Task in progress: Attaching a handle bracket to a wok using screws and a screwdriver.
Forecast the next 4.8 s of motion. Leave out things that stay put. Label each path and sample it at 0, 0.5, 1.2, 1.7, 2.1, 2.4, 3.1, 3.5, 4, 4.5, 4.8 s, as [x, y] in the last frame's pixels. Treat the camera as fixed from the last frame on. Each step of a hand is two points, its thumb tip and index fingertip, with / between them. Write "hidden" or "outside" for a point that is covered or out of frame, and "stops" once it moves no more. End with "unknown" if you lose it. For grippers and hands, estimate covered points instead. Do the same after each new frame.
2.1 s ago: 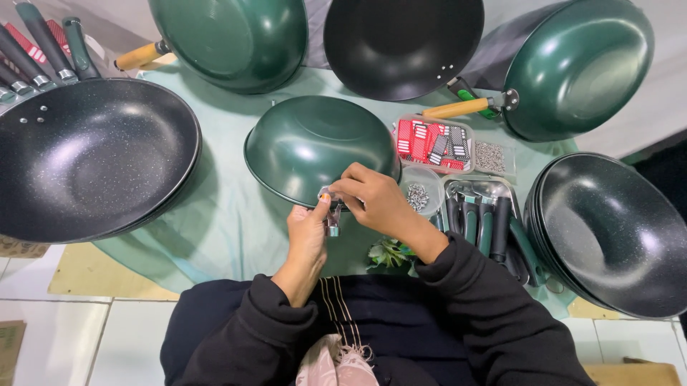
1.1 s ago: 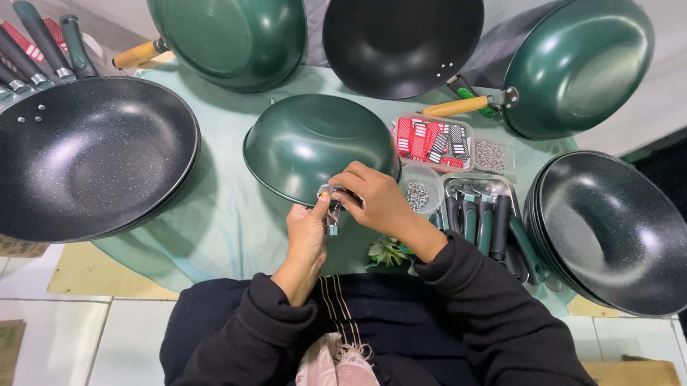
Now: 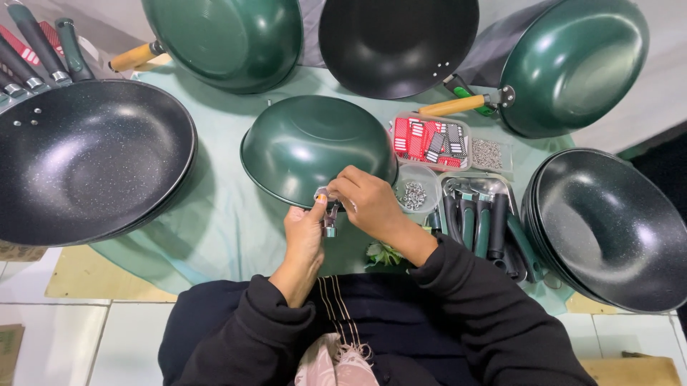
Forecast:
metal handle bracket: [330, 213] [328, 213] [333, 199] stops
right hand: [330, 186]/[332, 192] [328, 186]/[332, 191] [432, 166]/[431, 164] [409, 183]/[412, 182] [407, 184]/[409, 183] [415, 179]/[417, 178] [323, 228]/[330, 226] [313, 216]/[320, 215] [339, 234]/[343, 233] [344, 242]/[349, 241] [310, 228]/[319, 227]

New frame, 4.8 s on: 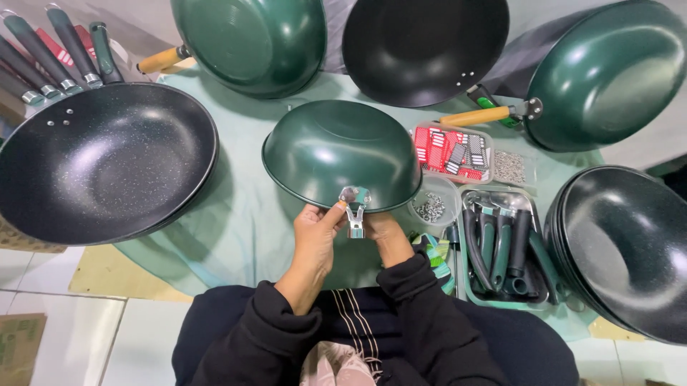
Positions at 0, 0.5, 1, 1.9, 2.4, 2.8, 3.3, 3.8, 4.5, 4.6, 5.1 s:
metal handle bracket: [354, 209] [352, 204] [353, 204] [355, 205] [355, 206] [355, 207] [355, 205] [355, 205] [358, 207] [358, 207] [354, 223]
small silver fastener: hidden hidden hidden hidden hidden hidden hidden hidden [426, 172] [411, 177] hidden
right hand: [327, 238]/[336, 237] [351, 250]/[362, 248] [458, 191]/[456, 189] [435, 200]/[432, 201] [433, 202]/[429, 200] [431, 198]/[429, 196] [433, 198]/[434, 197] [431, 198]/[431, 195] [430, 176]/[428, 171] [414, 179]/[413, 175] [342, 201]/[342, 208]

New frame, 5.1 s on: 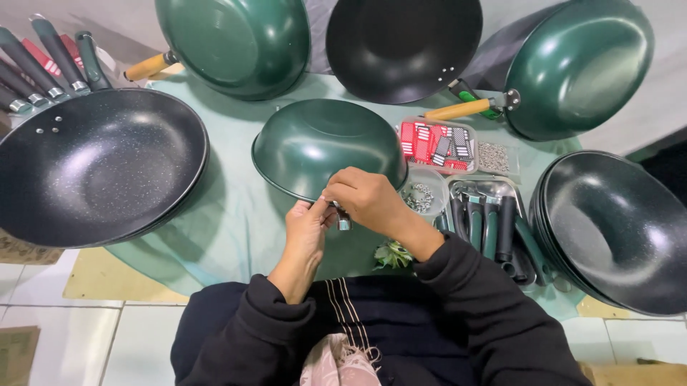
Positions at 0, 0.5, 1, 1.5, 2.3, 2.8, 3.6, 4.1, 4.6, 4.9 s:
metal handle bracket: [341, 213] [342, 211] [342, 211] [344, 214] [346, 216] [352, 224] [350, 213] stops
left hand: [330, 194]/[325, 196] [328, 195]/[325, 197] [328, 196]/[325, 197] [322, 194]/[321, 202] [314, 188]/[319, 201] [317, 191]/[323, 205] [334, 196]/[332, 195] stops
right hand: [327, 188]/[327, 195] [330, 187]/[335, 194] [330, 190]/[331, 191] [329, 192]/[338, 191] [328, 190]/[336, 197] [331, 195]/[338, 201] [331, 188]/[341, 193] [334, 191]/[339, 195] [334, 190]/[345, 195] [331, 194]/[349, 194]

